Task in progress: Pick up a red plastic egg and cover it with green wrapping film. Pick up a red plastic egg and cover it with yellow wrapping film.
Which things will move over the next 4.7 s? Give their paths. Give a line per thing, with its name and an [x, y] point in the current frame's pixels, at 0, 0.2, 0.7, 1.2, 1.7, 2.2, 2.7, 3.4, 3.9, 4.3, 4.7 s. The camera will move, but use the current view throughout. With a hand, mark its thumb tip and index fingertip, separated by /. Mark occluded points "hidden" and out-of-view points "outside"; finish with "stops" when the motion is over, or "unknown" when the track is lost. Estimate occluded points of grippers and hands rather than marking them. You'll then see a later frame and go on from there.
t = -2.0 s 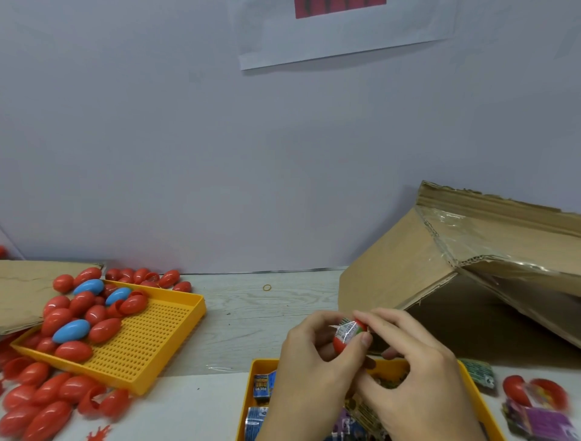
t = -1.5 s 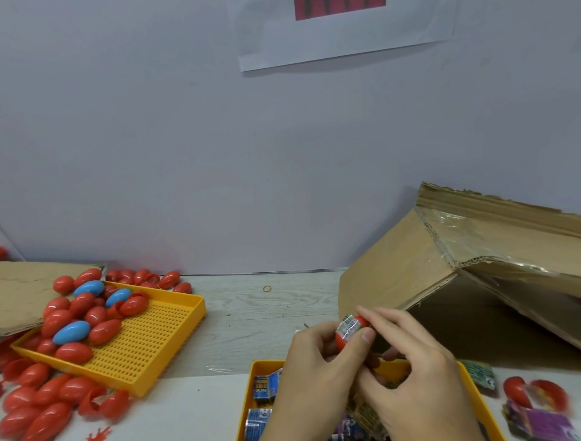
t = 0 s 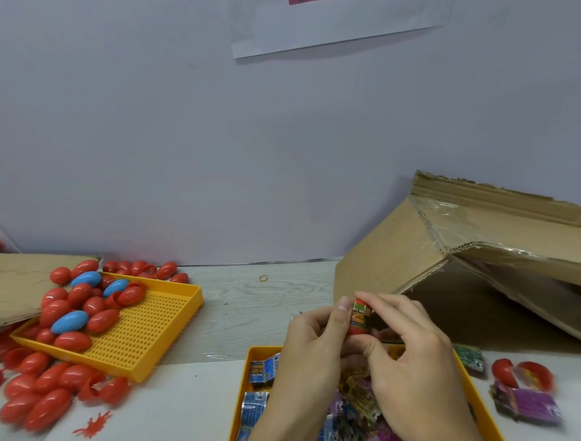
red plastic egg with green film sleeve: [359, 317] [359, 318] [327, 304] [431, 192] hidden hidden hidden hidden hidden hidden hidden
red plastic egg: [103, 321] [103, 321] [103, 321] [103, 321] [103, 321] hidden hidden [312, 300] [279, 312] [296, 319] [302, 349]
yellow wrapping film sleeve: [362, 400] [362, 400] [362, 400] [362, 400] [362, 400] [362, 400] [362, 400] [357, 383] [353, 372] [361, 346] [350, 338]
left hand: [353, 298]/[376, 316] [353, 300]/[377, 318] [340, 300]/[340, 314] [448, 165]/[417, 187] [251, 246]/[264, 247] [117, 319]/[107, 300] [117, 302]/[105, 305] [322, 295]/[331, 277] [294, 306]/[301, 286] [317, 312]/[324, 309] [343, 331]/[345, 331]
right hand: [351, 339]/[347, 294] [353, 338]/[348, 293] [337, 328]/[353, 273] [352, 319]/[342, 279] [350, 340]/[337, 319] [346, 345]/[325, 331] [356, 331]/[338, 331] [332, 367]/[330, 351] [330, 379]/[329, 364] [351, 338]/[348, 326] [349, 349]/[341, 311]

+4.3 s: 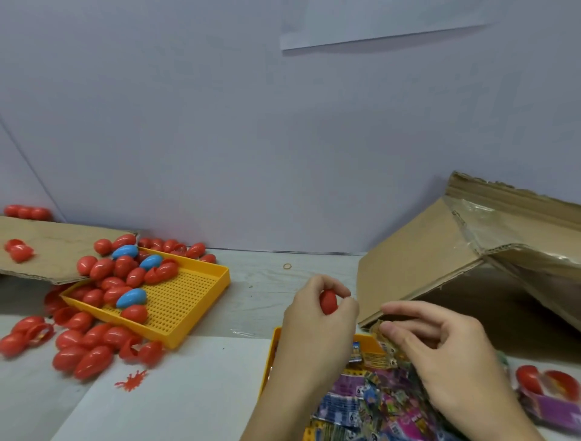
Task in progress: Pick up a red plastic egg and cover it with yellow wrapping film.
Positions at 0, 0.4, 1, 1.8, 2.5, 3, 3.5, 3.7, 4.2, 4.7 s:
red plastic egg: [329, 302] [332, 331] [332, 339] [332, 332] [313, 324] [322, 325] [319, 325] [315, 323] [335, 335] [336, 336]
yellow wrapping film sleeve: [386, 336] [377, 327] [381, 330] [366, 329] [368, 312] [357, 310] [350, 312] [346, 307] [367, 315] [370, 319]
left hand: [346, 298]/[354, 297] [371, 319]/[374, 318] [380, 326]/[377, 328] [358, 329]/[368, 314] [354, 307]/[341, 308] [370, 314]/[351, 302] [362, 311]/[352, 321] [358, 307]/[348, 312] [382, 331]/[376, 334] [380, 335]/[375, 336]
right hand: [377, 327]/[376, 315] [377, 335]/[370, 299] [380, 335]/[384, 277] [376, 346]/[373, 279] [398, 335]/[393, 276] [386, 340]/[379, 278] [386, 324]/[378, 296] [377, 322]/[360, 315] [393, 318]/[363, 300] [389, 315]/[367, 305]

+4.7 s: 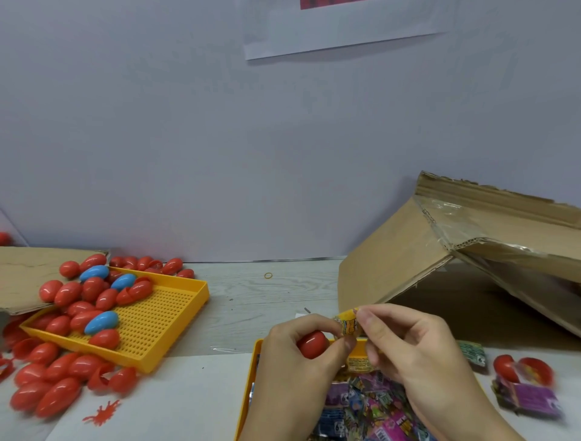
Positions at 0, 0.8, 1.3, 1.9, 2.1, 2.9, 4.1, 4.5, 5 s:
red plastic egg: [312, 345] [332, 317] [332, 320] [337, 320] [336, 323] [337, 324] [339, 318] [346, 322] [343, 322]
yellow wrapping film sleeve: [350, 323] [361, 312] [363, 312] [359, 314] [356, 316] [353, 323] [350, 311] [352, 316] [347, 316]
left hand: [360, 339]/[355, 340] [348, 332]/[340, 304] [337, 316]/[334, 302] [347, 328]/[339, 309] [344, 326]/[332, 309] [349, 331]/[331, 307] [354, 326]/[345, 310] [355, 324]/[349, 316] [358, 324]/[354, 314]
right hand: [366, 318]/[345, 309] [376, 306]/[361, 305] [379, 305]/[363, 294] [374, 309]/[357, 307] [372, 312]/[355, 312] [369, 323]/[352, 301] [344, 343]/[344, 292] [331, 350]/[344, 290] [337, 351]/[344, 293]

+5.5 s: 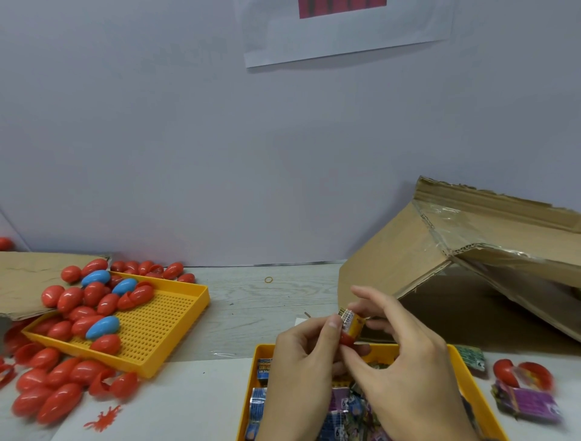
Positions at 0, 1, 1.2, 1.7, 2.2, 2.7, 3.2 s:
red plastic egg: [348, 330] [346, 335] [345, 333] [344, 330] [352, 328] [394, 212] [422, 209]
yellow wrapping film sleeve: [350, 324] [346, 329] [346, 328] [345, 324] [353, 319] [391, 198] hidden
left hand: [337, 315]/[359, 320] [345, 316]/[363, 320] [341, 313]/[361, 319] [335, 307]/[364, 322] [344, 324]/[361, 328] [397, 199]/[394, 209] [439, 189]/[421, 208]
right hand: [335, 354]/[345, 299] [338, 357]/[335, 296] [334, 355]/[336, 296] [342, 349]/[337, 295] [346, 338]/[341, 285] [368, 309]/[365, 281] [372, 305]/[373, 274]

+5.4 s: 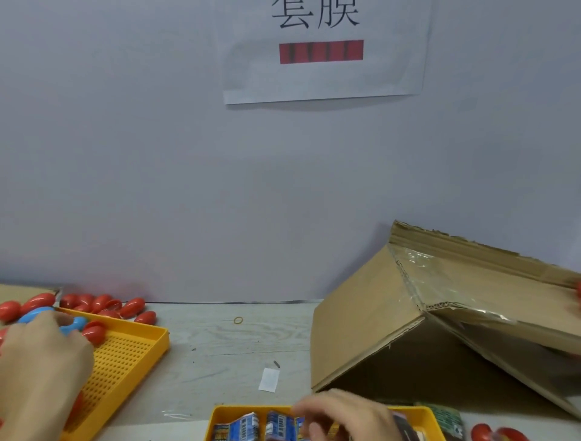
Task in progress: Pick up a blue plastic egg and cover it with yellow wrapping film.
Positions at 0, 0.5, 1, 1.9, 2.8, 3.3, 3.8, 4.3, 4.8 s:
blue plastic egg: hidden hidden hidden [324, 358] [318, 359] [323, 366] [330, 367] [325, 377] [330, 376]

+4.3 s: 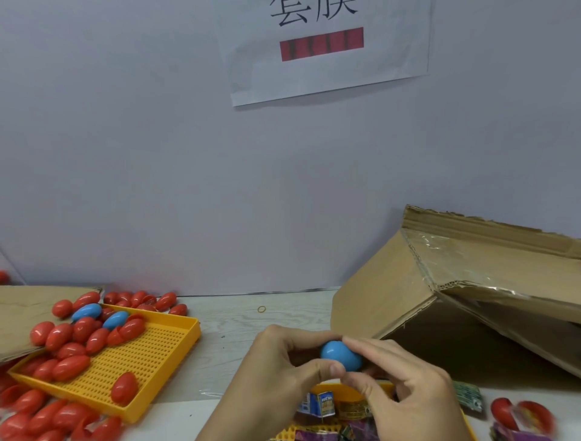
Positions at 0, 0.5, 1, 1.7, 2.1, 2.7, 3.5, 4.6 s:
blue plastic egg: [341, 356] [347, 354] [344, 352] [359, 352] [363, 355] [344, 339] [276, 321] [276, 332]
left hand: [343, 366]/[352, 334] [356, 364]/[356, 341] [359, 369]/[363, 341] [377, 379]/[374, 334] [371, 369]/[379, 338] [351, 351]/[358, 328] [278, 311]/[298, 297] [284, 312]/[299, 320]
right hand: [339, 395]/[334, 350] [345, 383]/[341, 349] [351, 374]/[337, 339] [364, 392]/[350, 333] [368, 383]/[351, 333] [362, 364]/[345, 324] [326, 402]/[326, 389] [321, 419]/[343, 423]

